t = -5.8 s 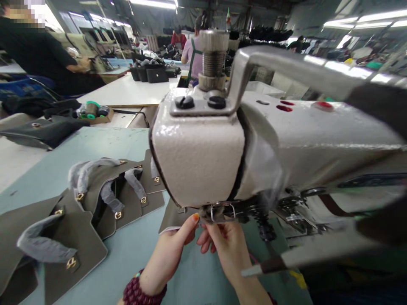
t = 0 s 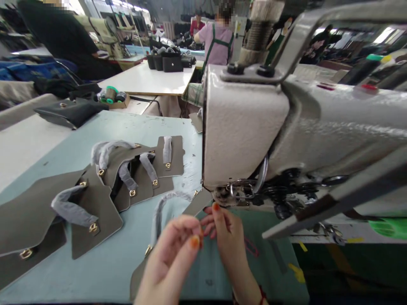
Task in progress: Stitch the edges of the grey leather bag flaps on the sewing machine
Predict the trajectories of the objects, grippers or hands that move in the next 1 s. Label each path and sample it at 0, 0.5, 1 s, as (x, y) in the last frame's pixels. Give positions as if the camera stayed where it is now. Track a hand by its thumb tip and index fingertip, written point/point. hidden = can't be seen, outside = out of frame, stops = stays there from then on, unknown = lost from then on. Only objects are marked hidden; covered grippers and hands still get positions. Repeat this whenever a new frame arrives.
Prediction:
grey leather bag flap with wrapped handle: (167, 237) (176, 237) (198, 254)
right hand: (215, 205)/(205, 217) (204, 201)/(199, 222) (212, 206)/(216, 224)

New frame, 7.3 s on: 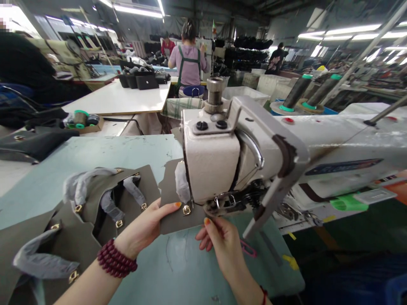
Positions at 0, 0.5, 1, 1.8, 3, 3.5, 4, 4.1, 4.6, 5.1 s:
grey leather bag flap with wrapped handle: (178, 174) (178, 174) (178, 174) (178, 174) (178, 174) (150, 183) (99, 200) (94, 201) (176, 134) hidden
grey leather bag flap with wrapped handle: (180, 197) (180, 196) (178, 194) (172, 191) (174, 242) stops
pink thread snips: (247, 249) (247, 249) (247, 249) (247, 249) (239, 237) (253, 234) (192, 214) (190, 213) (248, 231) (251, 239)
left hand: (181, 203)/(185, 200) (189, 216)/(188, 227) (188, 214)/(184, 227) (182, 215)/(182, 215) unknown
right hand: (206, 217)/(201, 234) (204, 217)/(194, 235) (203, 215)/(193, 232) (199, 210)/(187, 229) (233, 229)/(228, 228) (261, 242)/(252, 237) (196, 219)/(198, 217) (194, 217)/(196, 221) (249, 232)/(248, 227) (209, 229)/(205, 237)

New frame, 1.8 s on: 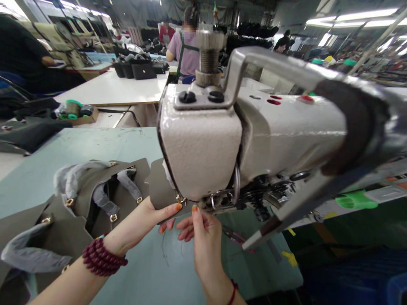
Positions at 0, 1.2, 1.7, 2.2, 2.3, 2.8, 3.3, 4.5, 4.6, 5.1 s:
grey leather bag flap with wrapped handle: (173, 168) (173, 168) (141, 177) (80, 195) (73, 196) (169, 122) hidden hidden hidden hidden
grey leather bag flap with wrapped handle: (167, 186) (167, 241) (167, 241) (167, 241) (167, 241) (167, 241) (168, 239) (154, 232) stops
pink thread snips: (239, 240) (237, 235) (252, 230) (188, 210) (185, 209) (247, 228) (250, 239) stops
right hand: (196, 207)/(182, 226) (232, 226)/(227, 225) (260, 239)/(251, 234) (192, 216)/(194, 214) (190, 214)/(193, 217) (249, 229)/(247, 223) (206, 226)/(201, 234) (220, 228)/(209, 233) (220, 228)/(209, 234) (208, 231)/(201, 243)

